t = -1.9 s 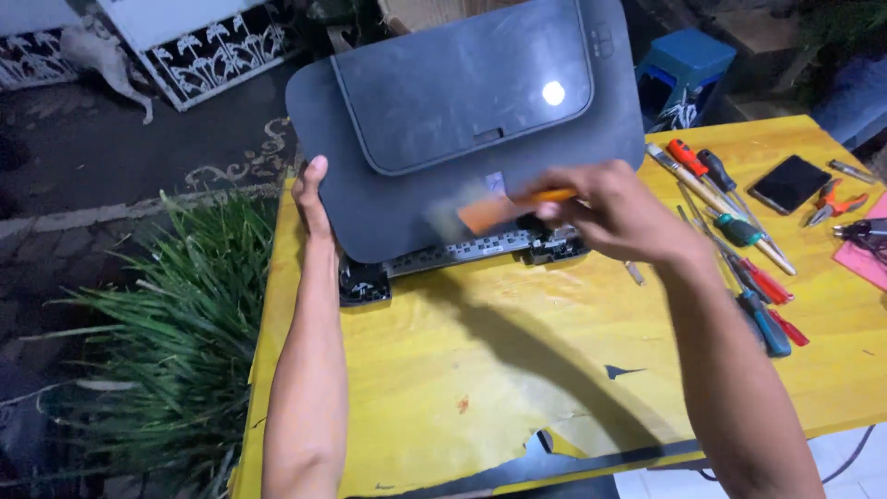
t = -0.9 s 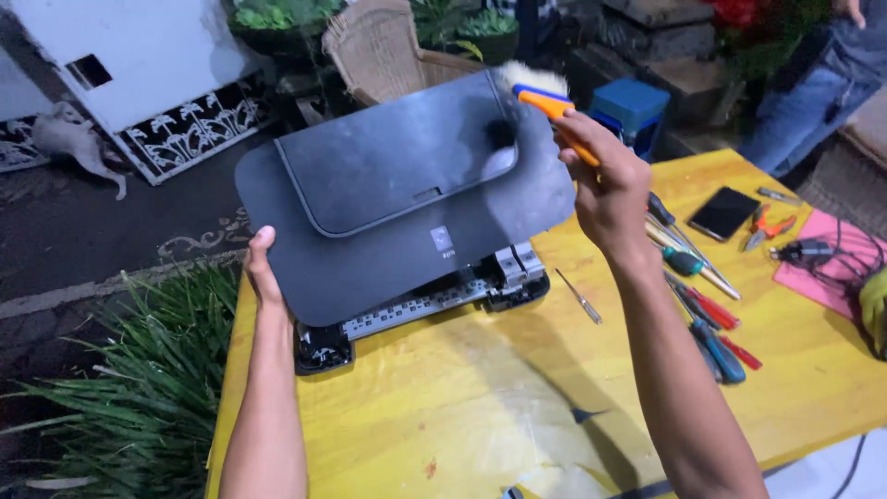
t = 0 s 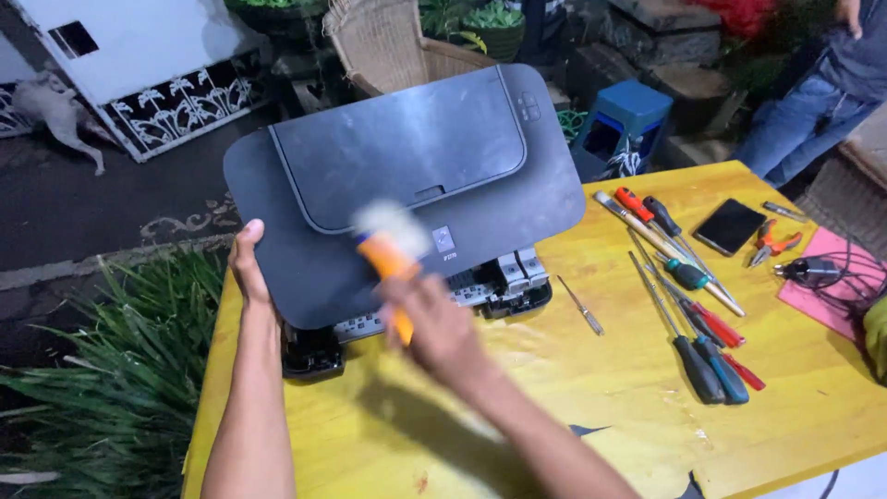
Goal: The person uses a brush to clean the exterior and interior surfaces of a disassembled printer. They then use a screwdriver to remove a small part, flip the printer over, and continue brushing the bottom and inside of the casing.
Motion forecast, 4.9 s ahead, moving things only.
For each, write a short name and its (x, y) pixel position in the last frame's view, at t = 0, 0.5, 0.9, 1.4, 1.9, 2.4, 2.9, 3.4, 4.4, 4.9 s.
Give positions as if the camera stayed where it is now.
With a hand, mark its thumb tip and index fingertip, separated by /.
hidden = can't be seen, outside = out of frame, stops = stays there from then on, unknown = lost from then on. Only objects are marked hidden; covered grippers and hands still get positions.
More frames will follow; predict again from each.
black printer casing: (403, 191) (400, 191) (399, 215) (403, 226) (397, 229) (403, 220) (400, 227) (405, 222) (401, 226) (398, 227)
orange-handled paintbrush: (392, 263) (617, 227) (638, 227) (511, 219) (525, 214) (302, 260) (367, 169) (459, 162) (315, 289) (543, 248)
left hand: (265, 213)/(282, 220) (266, 213)/(282, 213) (250, 226)/(273, 225) (264, 239)/(278, 243) (259, 234)/(273, 247) (233, 235)/(259, 248) (247, 242)/(276, 255) (262, 235)/(271, 258) (236, 236)/(282, 256) (241, 231)/(275, 251)
right hand: (402, 298)/(402, 280) (672, 240)/(646, 229) (686, 241)/(660, 227) (487, 252)/(482, 236) (555, 204)/(539, 207) (360, 209)/(339, 219) (431, 146)/(415, 147) (450, 189)/(440, 184) (358, 316)/(334, 337) (557, 252)/(549, 245)

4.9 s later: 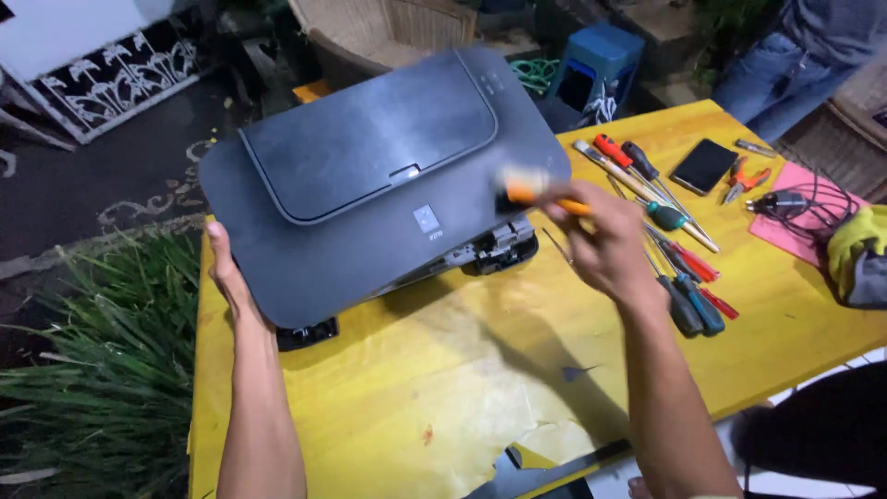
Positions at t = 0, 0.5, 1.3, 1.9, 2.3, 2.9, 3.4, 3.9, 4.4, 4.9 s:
black printer casing: (381, 184) (380, 179) (369, 141) (399, 142) (395, 148) (424, 159) (405, 157) (439, 152) (450, 195) (446, 203)
orange-handled paintbrush: (534, 194) (624, 200) (610, 180) hidden hidden hidden (679, 219) (607, 235) (612, 279) (599, 286)
left hand: (214, 200)/(253, 220) (222, 194)/(256, 211) (172, 195)/(200, 176) (159, 196)/(201, 142) (225, 228)/(247, 192) (168, 168)/(205, 119) (187, 180)/(211, 148) (207, 178)/(225, 137) (255, 203)/(264, 138) (275, 207)/(277, 151)
right hand: (548, 197)/(540, 190) (605, 120)/(604, 135) (601, 99)/(593, 115) (603, 150)/(604, 124) (599, 154)/(613, 160) (634, 129)/(651, 129) (656, 119)/(632, 155) (676, 109)/(584, 129) (662, 183)/(632, 205) (642, 192)/(604, 214)

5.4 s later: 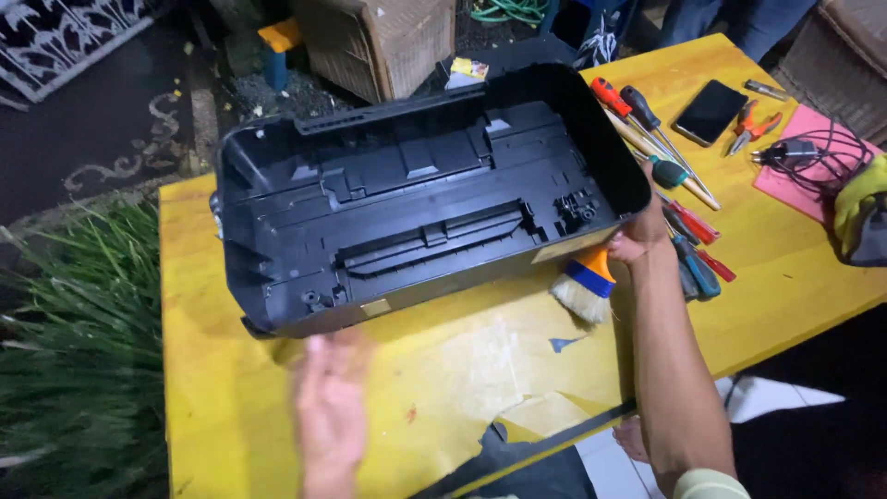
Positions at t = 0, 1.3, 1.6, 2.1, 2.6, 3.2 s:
black printer casing: (430, 198) (380, 182) (383, 175) (412, 167) (414, 171) (416, 177)
orange-handled paintbrush: (593, 268) (700, 238) (770, 234) (450, 125) (447, 138) (247, 189)
left hand: (306, 339)/(316, 326) (337, 308)/(346, 314) (350, 295)/(356, 284) (368, 284)/(369, 267) (366, 290)/(359, 275) (363, 286)/(367, 270)
right hand: (644, 163)/(606, 197) (708, 196)/(697, 163) outside/(799, 155) (401, 178)/(416, 151) (460, 151)/(450, 139) (283, 231)/(257, 199)

